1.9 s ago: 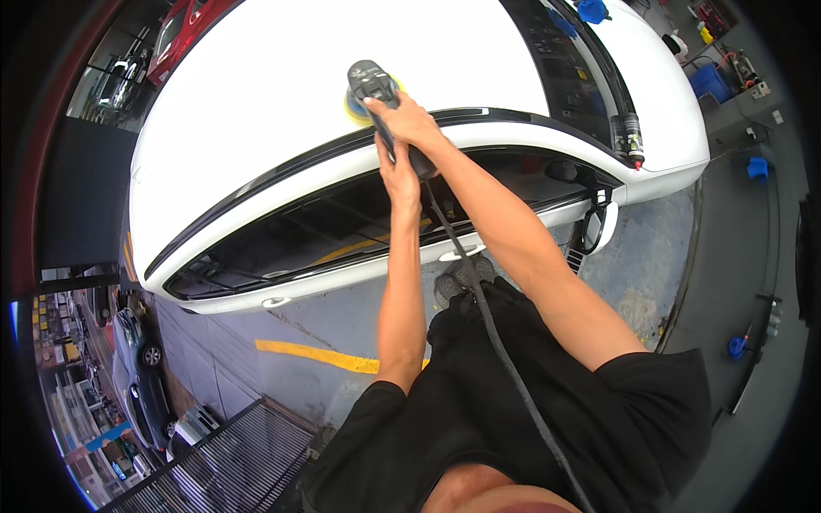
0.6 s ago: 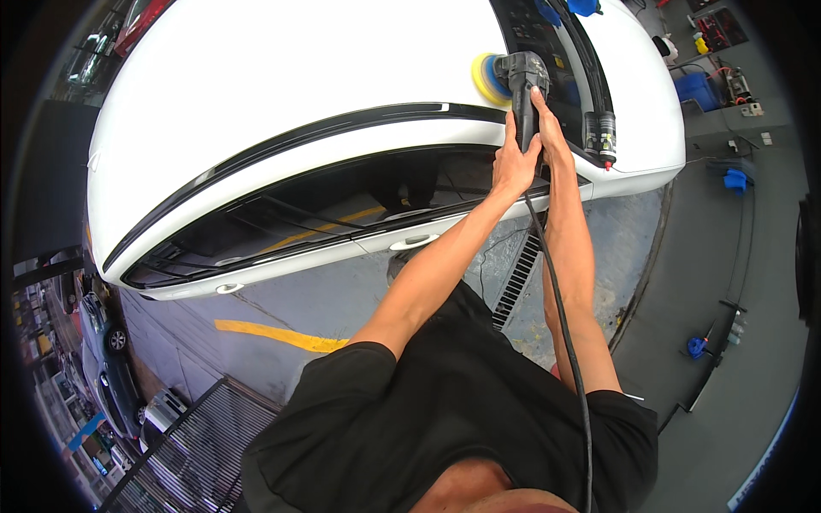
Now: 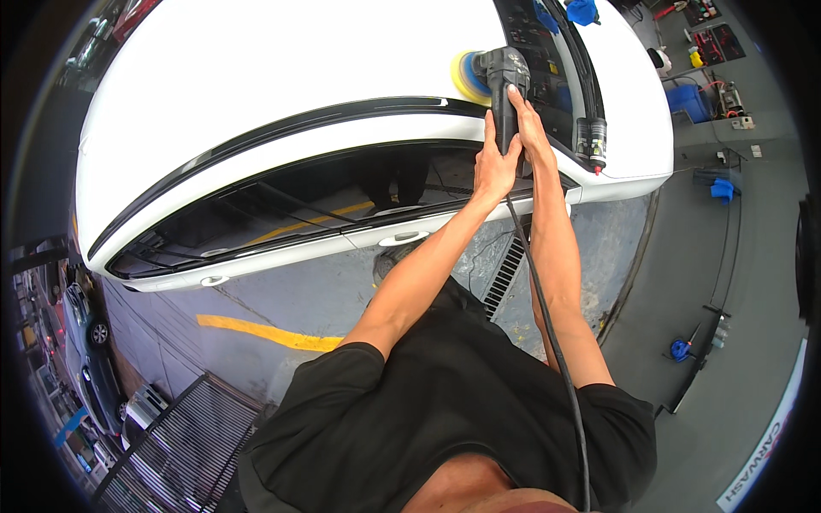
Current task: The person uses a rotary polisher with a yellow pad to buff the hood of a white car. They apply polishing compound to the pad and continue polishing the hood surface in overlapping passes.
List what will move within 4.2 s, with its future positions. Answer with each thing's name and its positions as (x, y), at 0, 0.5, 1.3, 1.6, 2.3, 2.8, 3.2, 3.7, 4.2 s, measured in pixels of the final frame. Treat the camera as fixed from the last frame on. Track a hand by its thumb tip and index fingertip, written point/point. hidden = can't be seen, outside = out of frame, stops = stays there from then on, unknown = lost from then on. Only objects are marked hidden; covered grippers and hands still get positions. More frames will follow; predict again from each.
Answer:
black corded polisher with yellow pad: (502, 85) (453, 73) (290, 89) (257, 107) (371, 73) (467, 74) (526, 95) (517, 53) (463, 31)
left hand: (521, 138)/(485, 115) (480, 124)/(440, 105) (316, 125)/(302, 116) (284, 140)/(268, 133) (392, 126)/(372, 109) (484, 130)/(450, 112) (544, 147)/(509, 125) (536, 93)/(502, 78) (485, 70)/(455, 66)
right hand: (510, 90)/(515, 101) (458, 74)/(467, 87) (278, 99)/(319, 83) (242, 119)/(285, 96) (360, 84)/(399, 81) (468, 81)/(485, 94) (530, 100)/(533, 118) (522, 52)/(514, 73) (462, 29)/(478, 51)

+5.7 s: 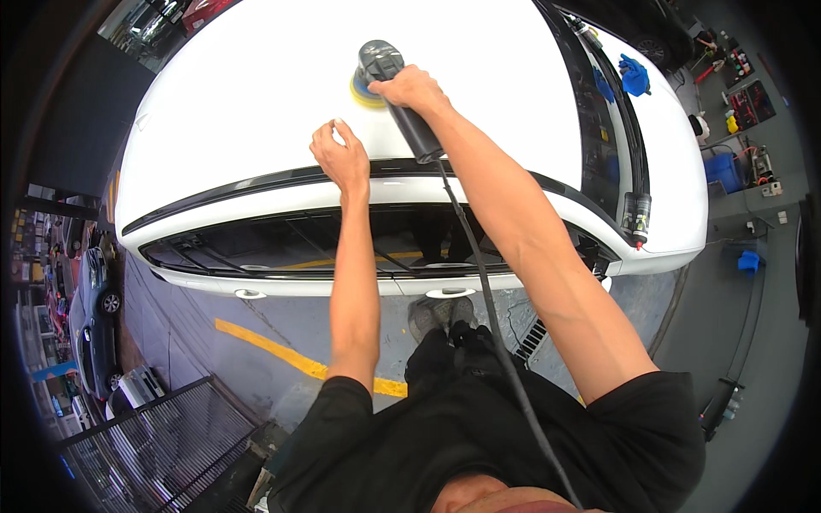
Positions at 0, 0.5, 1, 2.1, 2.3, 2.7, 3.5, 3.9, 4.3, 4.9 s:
black corded polisher with yellow pad: (391, 87) (502, 93) (579, 113) (530, 53) (511, 49) (434, 45) (407, 25) (499, 38) (555, 61) (564, 43)
right hand: (371, 91)/(402, 85) (487, 92)/(509, 101) (571, 108)/(581, 128) (513, 49)/(533, 65) (490, 46)/(515, 60) (409, 43)/(439, 51) (384, 18)/(414, 22) (481, 25)/(508, 42) (542, 43)/(560, 62) (556, 26)/(563, 43)

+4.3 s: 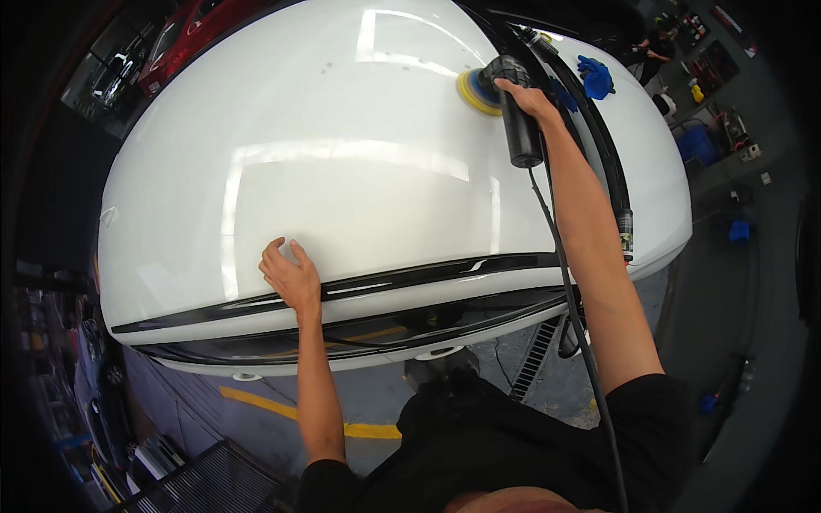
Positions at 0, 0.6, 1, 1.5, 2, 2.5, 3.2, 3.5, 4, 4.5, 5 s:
black corded polisher with yellow pad: (512, 100) (520, 72) (495, 57) (430, 47) (359, 53) (316, 67) (431, 43) (480, 46) (516, 56) (527, 71) (484, 69)
right hand: (494, 84)/(518, 97) (508, 56)/(519, 71) (476, 41)/(495, 54) (407, 38)/(436, 41) (327, 50)/(360, 46) (289, 65)/(320, 56) (407, 34)/(434, 38) (460, 33)/(483, 32) (501, 39)/(514, 55) (511, 57)/(520, 71) (465, 57)/(486, 69)

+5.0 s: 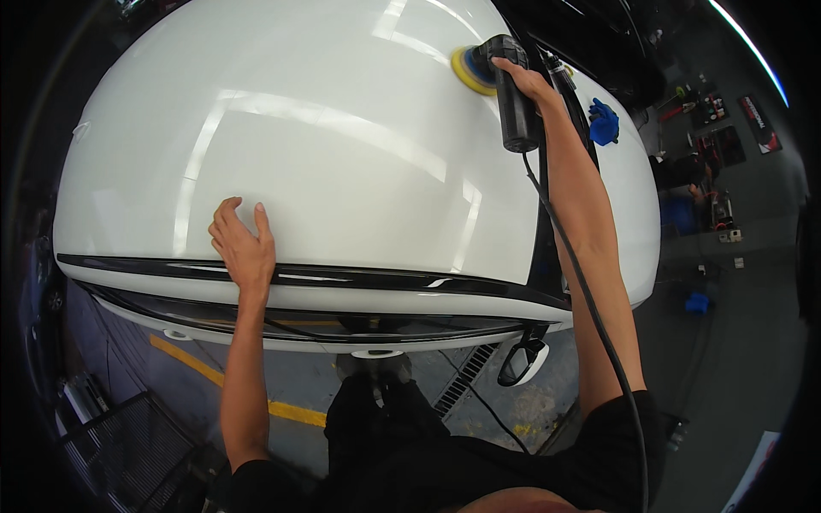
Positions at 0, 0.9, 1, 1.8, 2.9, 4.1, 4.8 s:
black corded polisher with yellow pad: (507, 81) (348, 65) (340, 71) (386, 139) (437, 221) (252, 245) (352, 257)
left hand: (260, 208)/(237, 200) (269, 207)/(248, 199) (268, 209)/(247, 201) outside outside (266, 192)/(265, 172) (389, 212)/(388, 189)
right hand: (494, 62)/(508, 82) (315, 55)/(358, 58) (307, 62)/(350, 62) (357, 133)/(401, 136) (440, 237)/(469, 233) (242, 301)/(275, 255) (343, 297)/(355, 270)

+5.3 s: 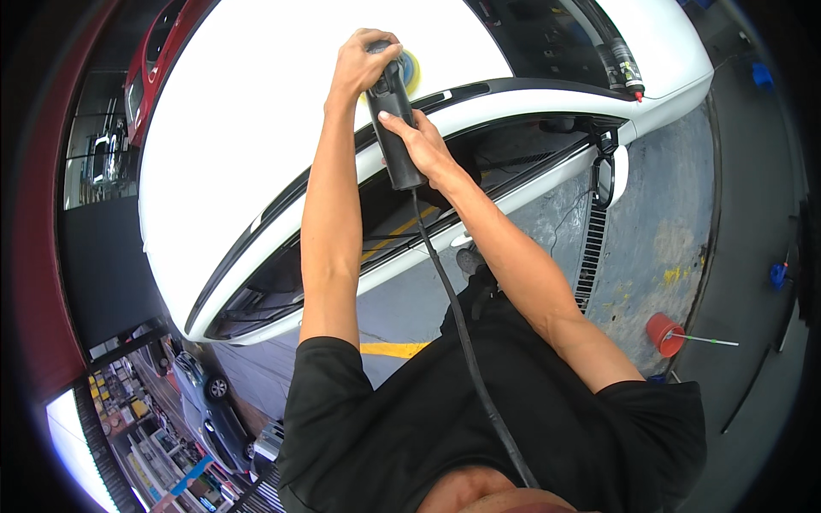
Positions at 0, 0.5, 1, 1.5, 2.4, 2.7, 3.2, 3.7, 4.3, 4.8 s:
black corded polisher with yellow pad: (389, 95) (455, 76) (496, 72) (493, 71) (454, 82) (439, 79) (474, 73) (495, 68) (492, 68) (468, 75)
left hand: (400, 49)/(395, 42) (471, 29)/(467, 23) (513, 31)/(508, 23) (511, 29)/(506, 22) (460, 28)/(454, 22) (443, 28)/(441, 24) (493, 27)/(490, 21) (514, 28)/(510, 22) (509, 23)/(503, 19) (473, 21)/(468, 19)
right hand: (383, 116)/(392, 123) (455, 80)/(449, 101) (500, 73)/(484, 93) (500, 72)/(484, 94) (453, 89)/(447, 111) (438, 92)/(439, 112) (478, 73)/(464, 97) (504, 66)/(484, 89) (501, 68)/(486, 89) (472, 80)/(466, 102)

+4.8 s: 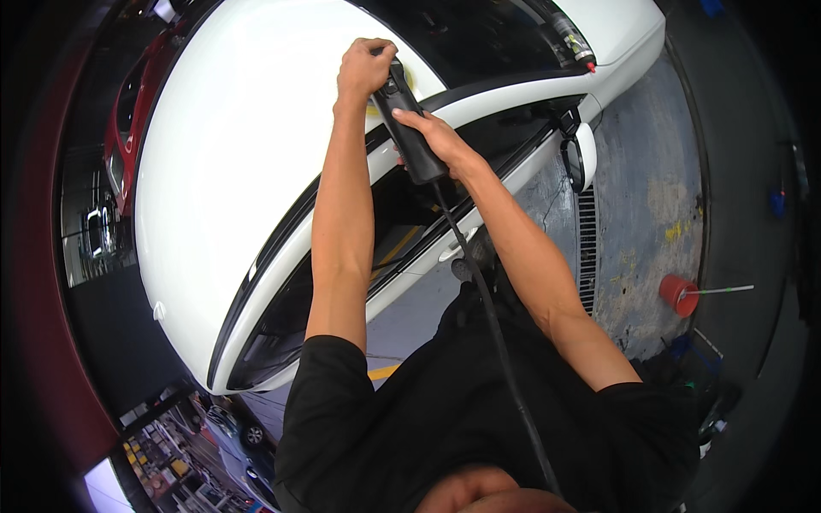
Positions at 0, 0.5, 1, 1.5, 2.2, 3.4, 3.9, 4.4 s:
black corded polisher with yellow pad: (399, 104) (365, 123) (328, 149) (307, 176) (263, 232) (358, 137) (421, 89) (392, 88)
left hand: (392, 47)/(389, 45) (348, 73)/(349, 69) (306, 103)/(307, 100) (277, 135)/(279, 128) (228, 201)/(232, 197) (336, 86)/(337, 82) (418, 41)/(415, 39) (372, 47)/(371, 45)
right hand: (397, 111)/(402, 132) (367, 138)/(379, 151) (332, 168)/(348, 175) (306, 196)/(324, 197) (261, 254)/(283, 239) (355, 155)/(372, 149) (427, 98)/(434, 116) (378, 117)/(405, 83)

